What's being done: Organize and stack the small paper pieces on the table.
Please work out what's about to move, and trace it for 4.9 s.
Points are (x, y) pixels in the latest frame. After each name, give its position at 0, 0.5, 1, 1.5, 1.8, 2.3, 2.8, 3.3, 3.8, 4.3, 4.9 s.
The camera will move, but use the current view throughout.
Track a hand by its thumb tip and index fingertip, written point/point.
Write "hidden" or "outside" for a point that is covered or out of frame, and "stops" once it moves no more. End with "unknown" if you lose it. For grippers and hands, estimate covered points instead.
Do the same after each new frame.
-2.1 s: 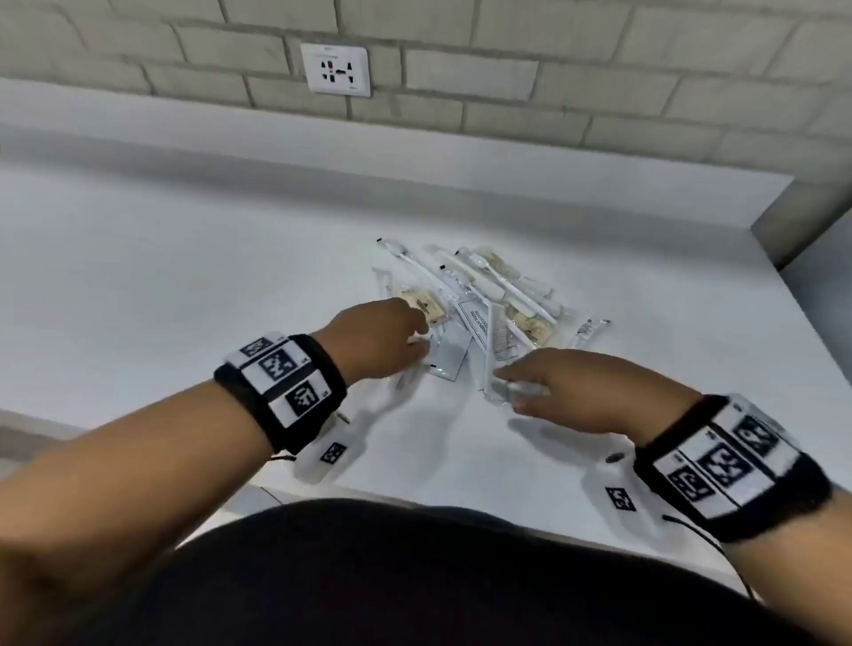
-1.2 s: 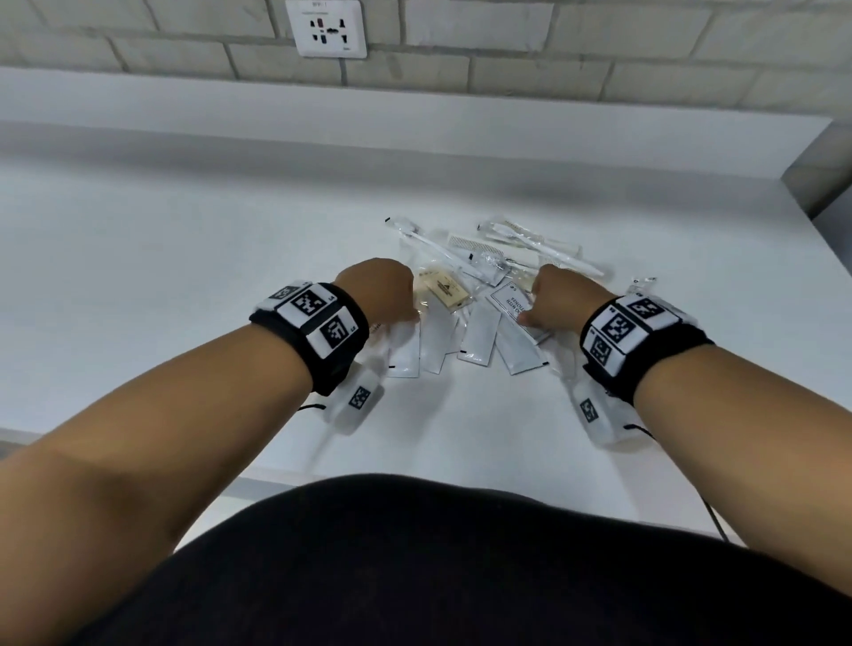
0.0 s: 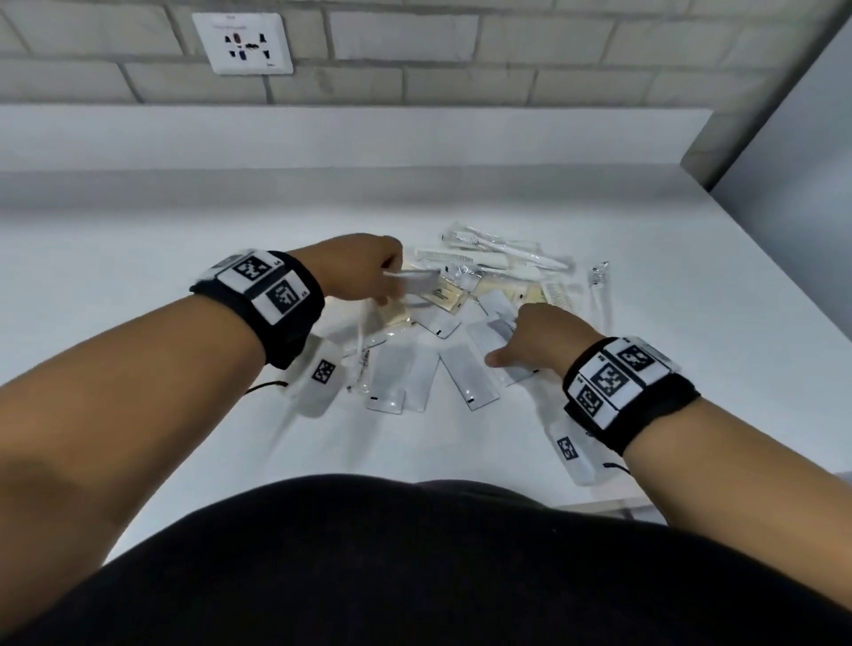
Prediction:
stack of printed paper sachets: (415, 281) (332, 268) (363, 318) (453, 263) (469, 273) (519, 190) (623, 233) (589, 234) (549, 209) (466, 210) (458, 232)
left hand: (405, 289)/(389, 279) (332, 293)/(330, 294) (352, 350)/(339, 329) (442, 270)/(442, 272) (450, 308)/(457, 271) (520, 211)/(488, 214) (612, 214)/(620, 220) (573, 256)/(575, 243) (536, 242)/(538, 228) (469, 241)/(468, 231) (442, 262)/(428, 228)
right hand: (487, 356)/(522, 340) (513, 347)/(517, 341) (509, 284)/(504, 280) (530, 314)/(518, 305) (593, 308)/(564, 284) (613, 218)/(587, 220) (588, 199)/(586, 152) (640, 154)/(626, 152) (588, 182)/(585, 124) (522, 197)/(524, 182) (520, 229)/(541, 229)

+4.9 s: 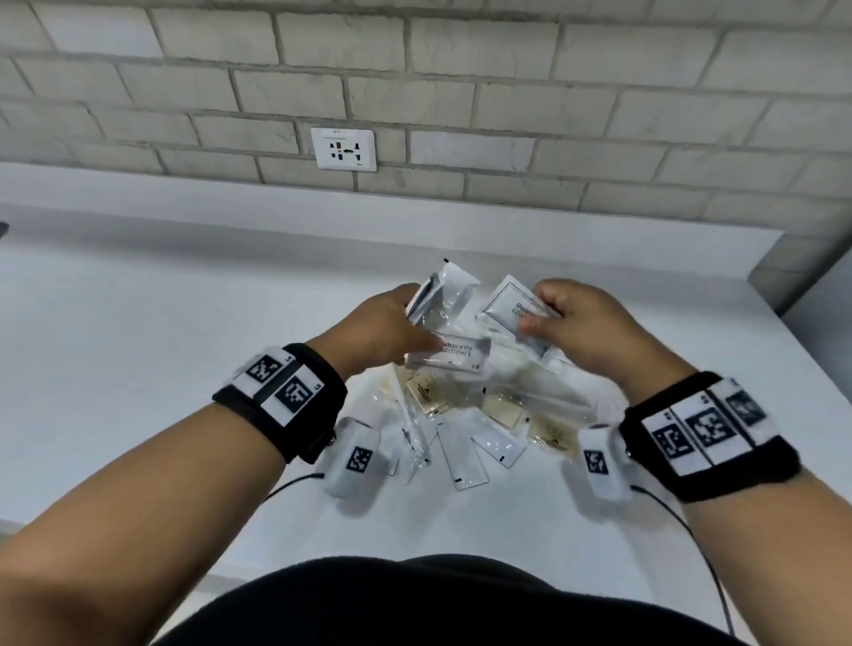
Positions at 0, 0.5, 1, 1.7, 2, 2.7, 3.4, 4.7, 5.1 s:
stack of printed paper sachets: (450, 320) (519, 325) (519, 294) (534, 303) (495, 330) (473, 327) (522, 334) (563, 331) (530, 320)
left hand: (441, 342)/(436, 311) (450, 300)/(457, 325) (462, 344)/(481, 346) (462, 332)/(482, 336) (470, 332)/(473, 336) (445, 306)/(474, 318) (471, 316)/(477, 324) (461, 333)/(463, 324) (539, 311)/(519, 323)
right hand: (515, 324)/(531, 327) (498, 333)/(502, 311) (516, 294)/(525, 286) (535, 298)/(542, 282) (499, 316)/(490, 322) (477, 353)/(479, 345) (506, 342)/(513, 312) (547, 315)/(547, 296) (519, 299)/(510, 301)

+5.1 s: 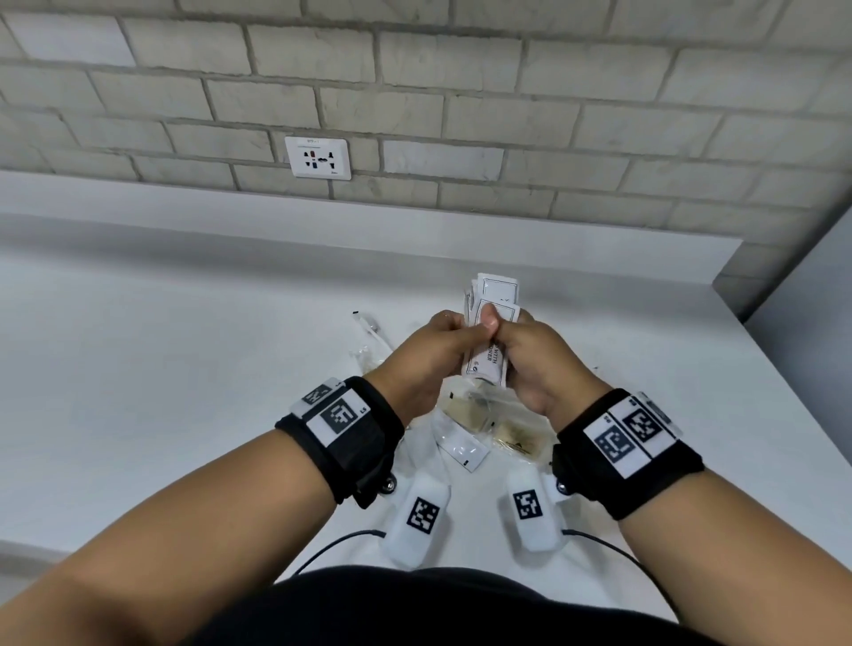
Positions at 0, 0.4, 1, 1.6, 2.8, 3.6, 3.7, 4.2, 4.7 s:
stack of printed paper sachets: (490, 326) (501, 332) (552, 363) (590, 371) (472, 365) (357, 289) (363, 282) (366, 272) (387, 292)
left hand: (496, 318)/(480, 330) (521, 315)/(528, 312) (569, 324)/(579, 343) (597, 305)/(620, 340) (487, 318)/(507, 335) (363, 257)/(364, 249) (365, 258)/(368, 245) (375, 265)/(362, 246) (378, 310)/(385, 281)
right hand: (478, 306)/(472, 308) (503, 292)/(503, 318) (544, 410)/(544, 272) (573, 440)/(548, 322) (448, 406)/(436, 322) (365, 296)/(374, 300) (365, 302)/(376, 305) (371, 308)/(385, 290) (406, 309)/(404, 295)

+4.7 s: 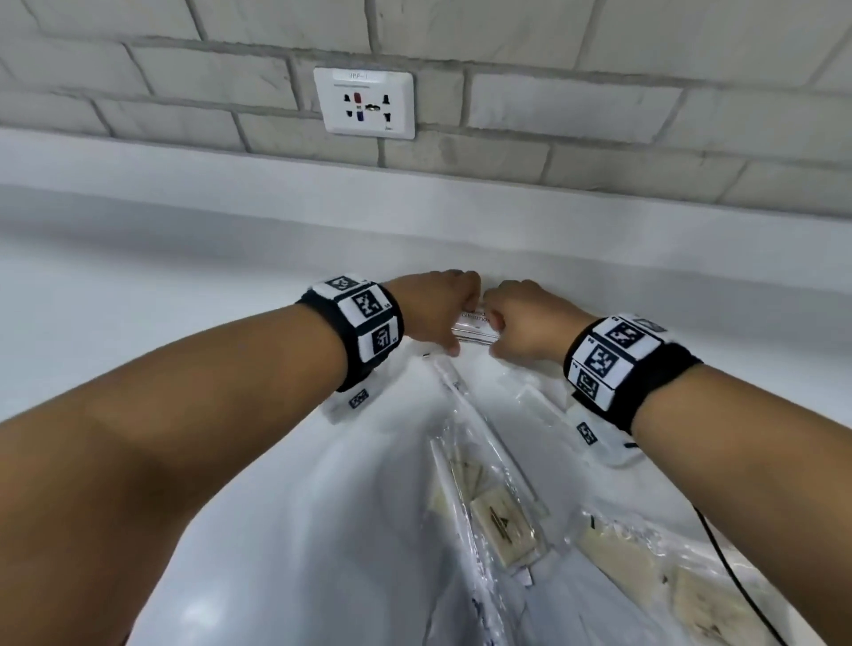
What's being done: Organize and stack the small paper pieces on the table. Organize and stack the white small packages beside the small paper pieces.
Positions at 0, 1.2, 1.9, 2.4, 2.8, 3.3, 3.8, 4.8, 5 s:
stack of printed paper sachets: (475, 326) (462, 244) stops
stack of small white packets: (572, 610) (572, 610) (572, 610) (572, 610) (572, 610) (572, 610) outside (658, 538) (730, 534)
single printed paper sachet: hidden hidden (461, 250) (463, 289) stops
left hand: (459, 350)/(468, 303) (440, 261)/(435, 242) (444, 256)/(428, 226) (491, 407)/(481, 381) (486, 625)/(424, 609) (435, 609)/(402, 584) outside/(445, 625) (542, 554)/(487, 512) (594, 554)/(558, 561)
right hand: (498, 346)/(499, 331) (476, 267)/(488, 246) (487, 278)/(512, 246) (631, 445)/(626, 409) (647, 621)/(673, 628) (609, 622)/(615, 580) outside/(561, 601) (673, 591)/(674, 577) (726, 545)/(696, 521)

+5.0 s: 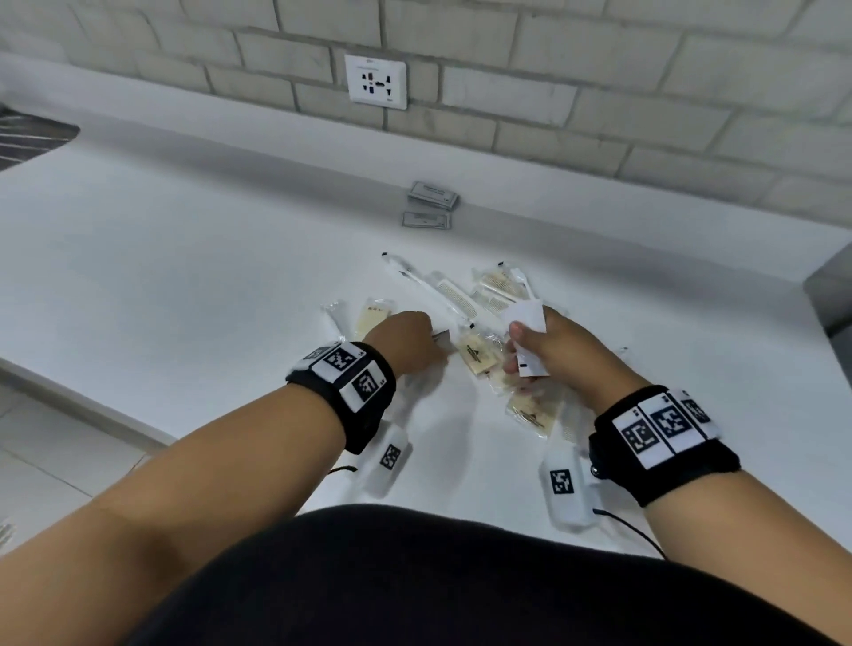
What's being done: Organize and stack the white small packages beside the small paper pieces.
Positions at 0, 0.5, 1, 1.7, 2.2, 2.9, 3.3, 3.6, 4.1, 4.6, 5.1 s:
stack of small white packets: (527, 337) (494, 293) (477, 284) (479, 290) (484, 298) (514, 287) (536, 284) (495, 281) (504, 267) (517, 281) (503, 281)
left hand: (448, 347)/(426, 349) (522, 293)/(528, 275) (494, 283)/(493, 281) (501, 288)/(511, 286) (494, 304)/(506, 292) (493, 292)/(497, 301) (472, 268)/(481, 270) (488, 272)/(501, 282) (486, 278)/(488, 279) (476, 265)/(487, 276) (491, 269)/(490, 273)
right hand: (507, 320)/(505, 322) (517, 261)/(495, 268) (562, 262)/(557, 240) (482, 291)/(486, 277) (500, 289)/(513, 285) (520, 276)/(515, 279) (537, 275)/(534, 282) (502, 269)/(498, 283) (515, 253)/(500, 257) (520, 275)/(526, 264) (496, 285)/(492, 278)

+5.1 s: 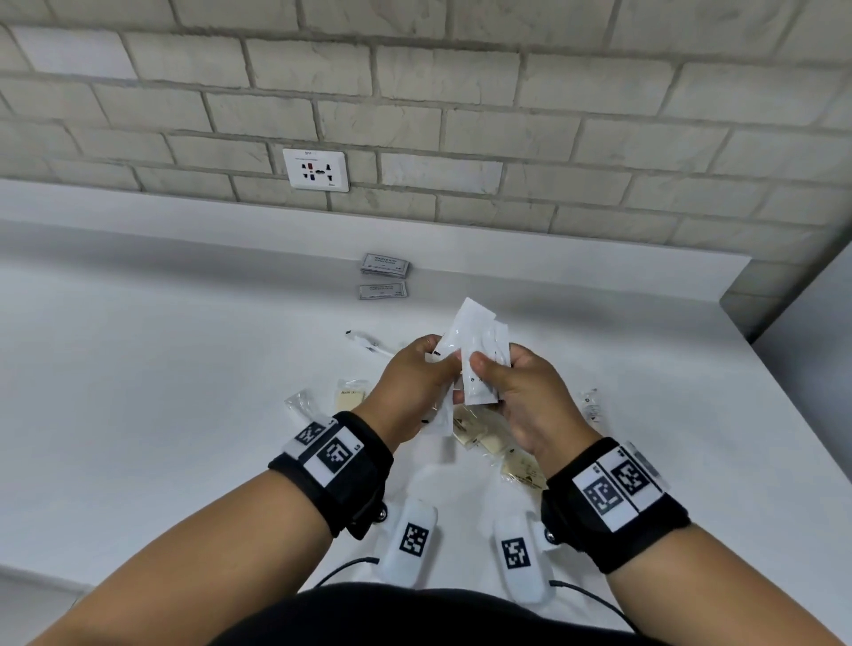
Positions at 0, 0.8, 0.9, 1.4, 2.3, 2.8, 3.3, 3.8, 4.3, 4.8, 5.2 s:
stack of small white packets: (477, 352) (517, 340) (508, 353) (470, 359) (440, 358) (428, 338) (417, 322) (438, 325) (457, 279) (456, 281) (456, 272)
left hand: (464, 344)/(464, 348) (422, 314)/(454, 315) (414, 316)/(452, 318) (449, 347)/(454, 322) (461, 366)/(468, 346) (440, 324)/(434, 291) (424, 296)/(421, 274) (437, 294)/(421, 277) (446, 289)/(443, 272) (447, 290)/(453, 270) (449, 277)/(450, 261)
right hand: (472, 358)/(466, 351) (506, 332)/(500, 321) (496, 344)/(489, 334) (475, 351)/(460, 342) (431, 414)/(416, 293) (418, 379)/(427, 301) (424, 325)/(432, 337) (437, 325)/(437, 325) (448, 292)/(454, 284) (458, 300)/(462, 280) (465, 278)/(466, 261)

